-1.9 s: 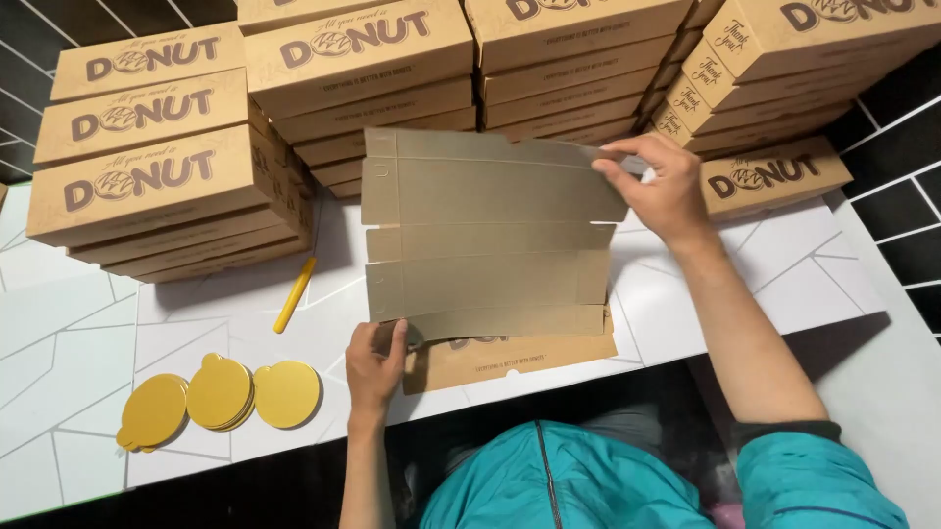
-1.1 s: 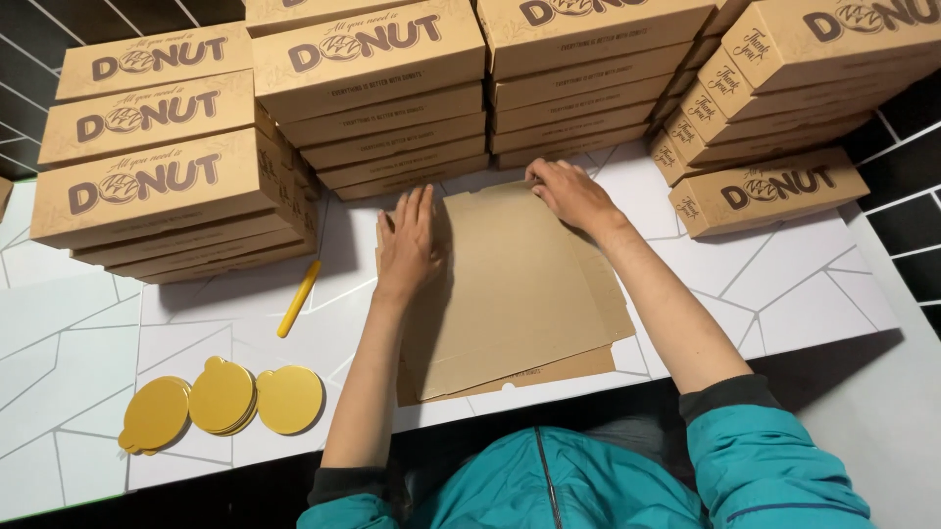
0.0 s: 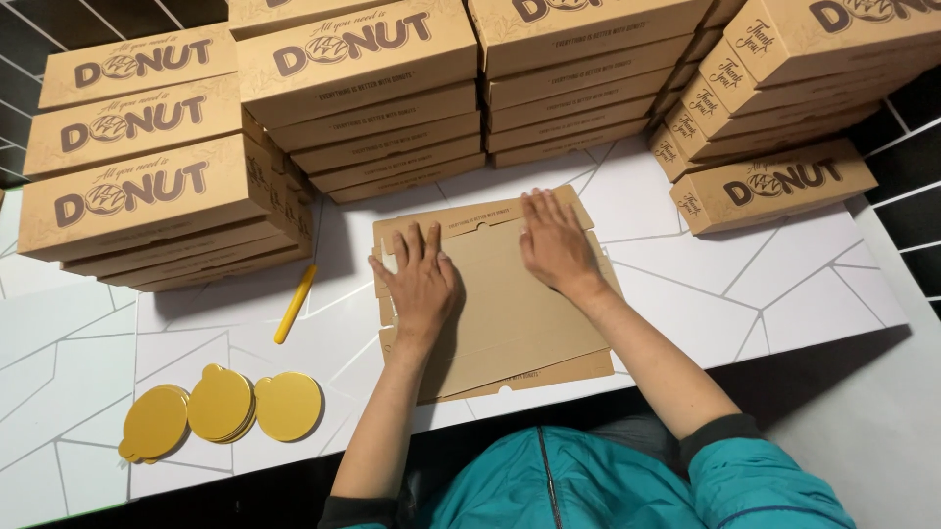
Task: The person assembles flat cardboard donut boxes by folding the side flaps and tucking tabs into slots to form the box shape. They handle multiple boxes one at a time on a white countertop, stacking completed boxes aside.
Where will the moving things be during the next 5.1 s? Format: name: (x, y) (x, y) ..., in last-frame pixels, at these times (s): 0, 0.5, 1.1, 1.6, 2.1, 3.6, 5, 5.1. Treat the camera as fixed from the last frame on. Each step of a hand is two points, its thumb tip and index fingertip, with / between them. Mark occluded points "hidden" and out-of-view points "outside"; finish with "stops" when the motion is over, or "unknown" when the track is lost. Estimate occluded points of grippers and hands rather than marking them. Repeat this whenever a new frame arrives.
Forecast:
left hand: (439, 256)/(437, 226) (475, 249)/(473, 211) (459, 252)/(459, 212) (453, 267)/(434, 229) (499, 309)/(484, 281) (431, 309)/(424, 273) (432, 309)/(421, 272) unknown
right hand: (522, 232)/(522, 201) (500, 242)/(489, 205) (500, 244)/(491, 206) (507, 226)/(491, 190) (504, 253)/(489, 228) (551, 279)/(556, 249) (549, 285)/(566, 247) (548, 285)/(566, 247)

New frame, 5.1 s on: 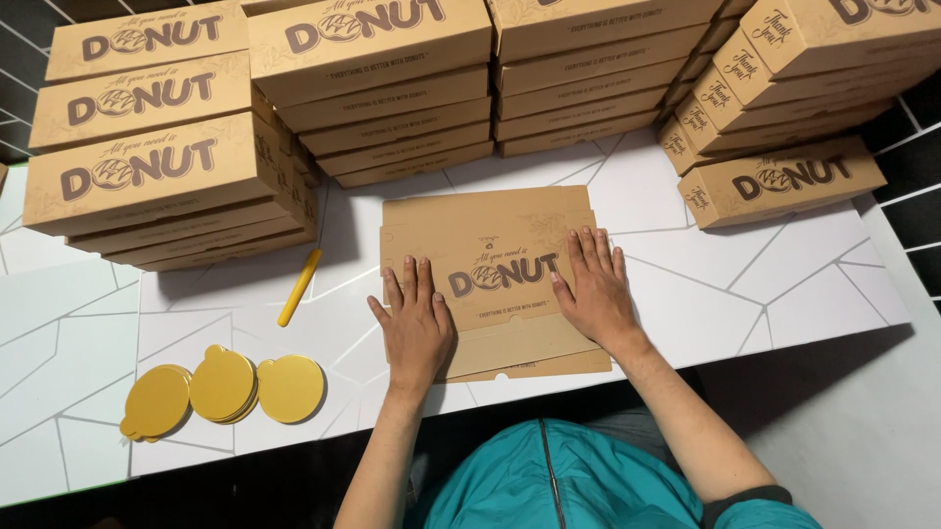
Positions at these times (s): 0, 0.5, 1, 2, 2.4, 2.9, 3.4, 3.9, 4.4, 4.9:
flat cardboard donut box blank: (503, 298) (504, 299) (502, 296) (503, 297) (505, 296) (504, 298) (502, 298) (512, 289) (507, 277) (502, 279)
right hand: (552, 275)/(570, 238) (551, 277)/(561, 238) (536, 281)/(529, 241) (573, 273)/(581, 237) (507, 285)/(499, 247) (524, 278)/(529, 241) (565, 275)/(581, 234) (597, 292)/(595, 229) (585, 231)/(601, 191) (549, 343)/(542, 293)

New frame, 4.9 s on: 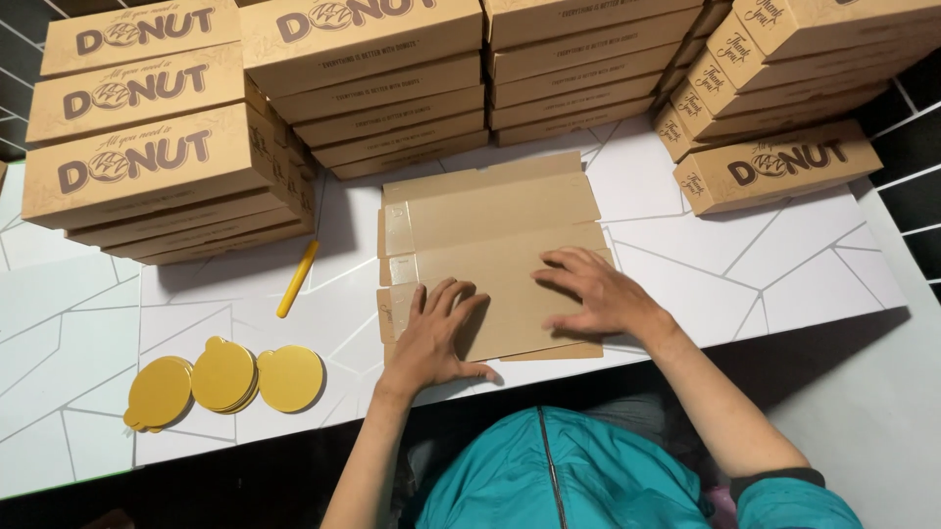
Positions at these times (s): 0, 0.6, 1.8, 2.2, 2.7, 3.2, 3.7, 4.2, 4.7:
flat cardboard donut box blank: (497, 264) (497, 256) (498, 244) (497, 245) (499, 244) (496, 244) (496, 244) (498, 253) (501, 254)
left hand: (501, 383)/(486, 297) (488, 331)/(483, 330) (481, 347)/(460, 304) (438, 352)/(429, 311) (510, 351)/(510, 307) (457, 344)/(442, 304) (421, 339)/(413, 301) (432, 360)/(435, 318) (413, 339)/(430, 308)
right hand: (544, 327)/(536, 277) (537, 324)/(543, 314) (526, 335)/(540, 285) (570, 322)/(574, 278) (516, 343)/(512, 298) (561, 318)/(575, 275) (584, 313)/(582, 270) (599, 323)/(600, 314) (596, 330)/(605, 309)

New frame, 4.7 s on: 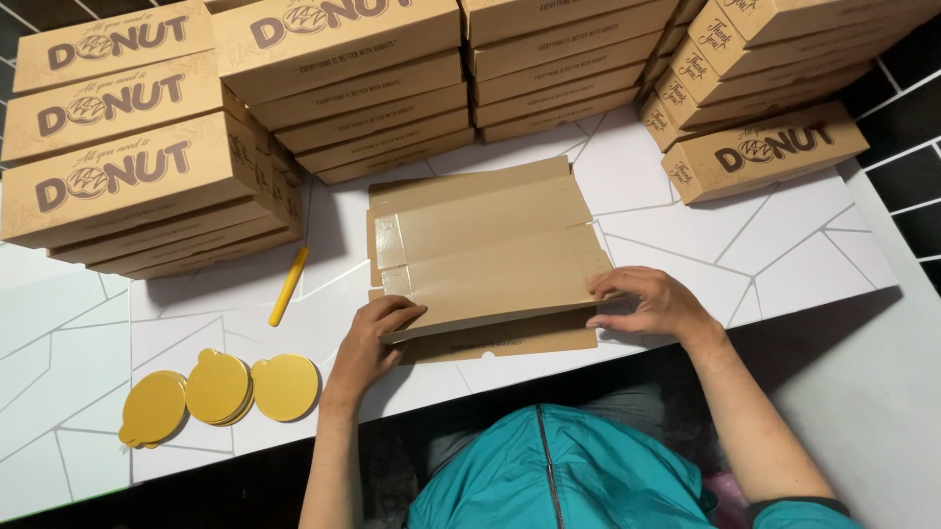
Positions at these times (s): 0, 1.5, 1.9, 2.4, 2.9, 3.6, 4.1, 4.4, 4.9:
flat cardboard donut box blank: (491, 253) (479, 230) stops
left hand: (407, 342)/(422, 310) (473, 307)/(461, 265) (416, 316)/(404, 280) (481, 313)/(482, 269) (407, 311)/(386, 279) (440, 316)/(411, 281) (441, 316)/(404, 287) (486, 305)/(465, 267) (438, 303)/(415, 273)
right hand: (590, 325)/(597, 304) (482, 310)/(463, 270) (536, 277)/(542, 239) (495, 300)/(485, 255) (536, 288)/(557, 242) (522, 298)/(527, 248) (538, 286)/(539, 237) (499, 299)/(498, 253) (542, 269)/(561, 230)

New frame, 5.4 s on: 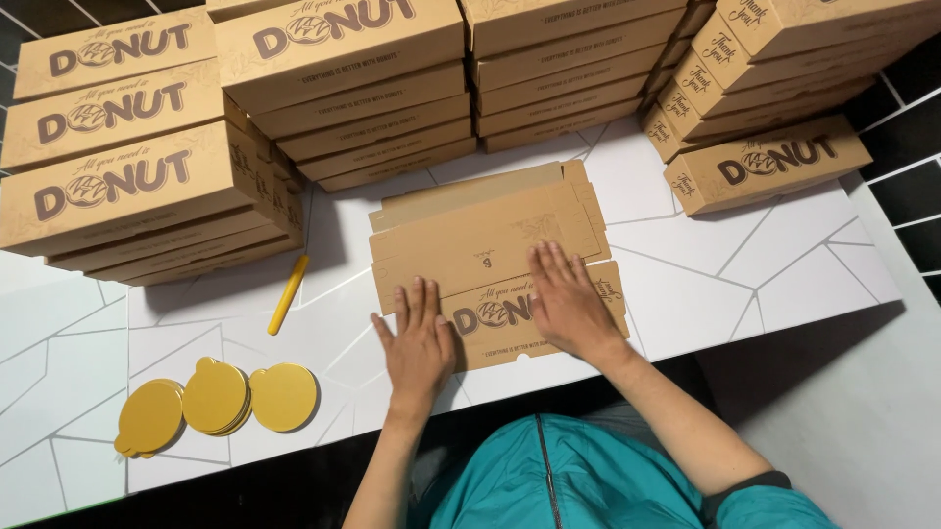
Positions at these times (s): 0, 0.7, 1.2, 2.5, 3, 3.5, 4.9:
flat cardboard donut box blank: (485, 238) (484, 237) (485, 238) (502, 273) stops
left hand: (440, 320)/(432, 282) (405, 317)/(394, 286) (397, 305)/(372, 285) (478, 260)/(481, 224) (527, 212)/(525, 176) stops
right hand: (533, 298)/(529, 255) (560, 276)/(570, 242) (585, 251)/(597, 221) (578, 192)/(579, 173) (555, 185)/(548, 157) (544, 194)/(538, 165) (553, 195)/(540, 169)

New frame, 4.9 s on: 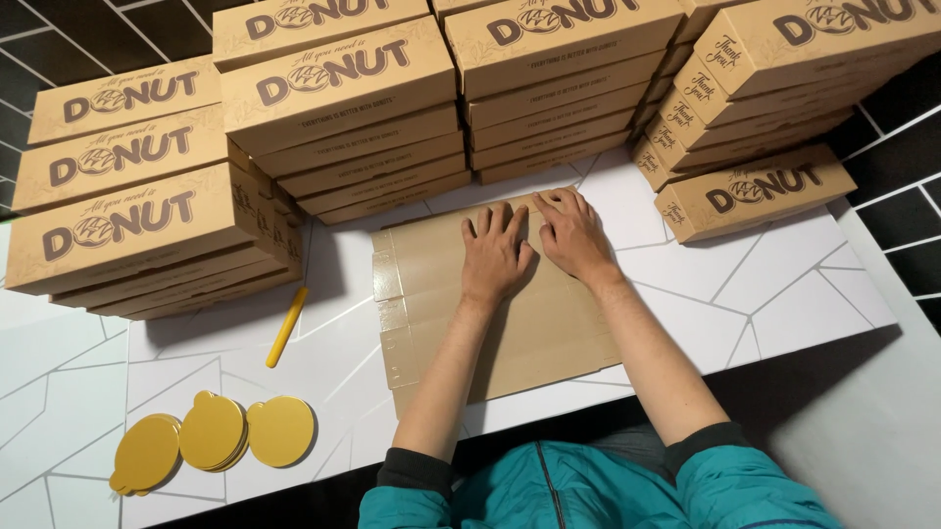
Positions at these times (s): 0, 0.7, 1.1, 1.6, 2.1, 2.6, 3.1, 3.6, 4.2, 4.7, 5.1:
left hand: (524, 247)/(525, 209) (523, 246)/(532, 234) (524, 255)/(532, 232) (532, 255)/(534, 232) (534, 256)/(533, 232) (529, 253)/(531, 230) (530, 259)/(530, 235) (528, 266)/(534, 249) (542, 272)/(534, 246) stops
right hand: (547, 225)/(534, 201) (586, 237)/(577, 223) (576, 235)/(559, 218) (549, 243)/(541, 219) (548, 272)/(547, 245) (554, 285)/(549, 259) (592, 283)/(591, 261) (563, 293)/(549, 270) (566, 301)/(559, 277) (556, 294)/(555, 268) (558, 298)/(557, 272)

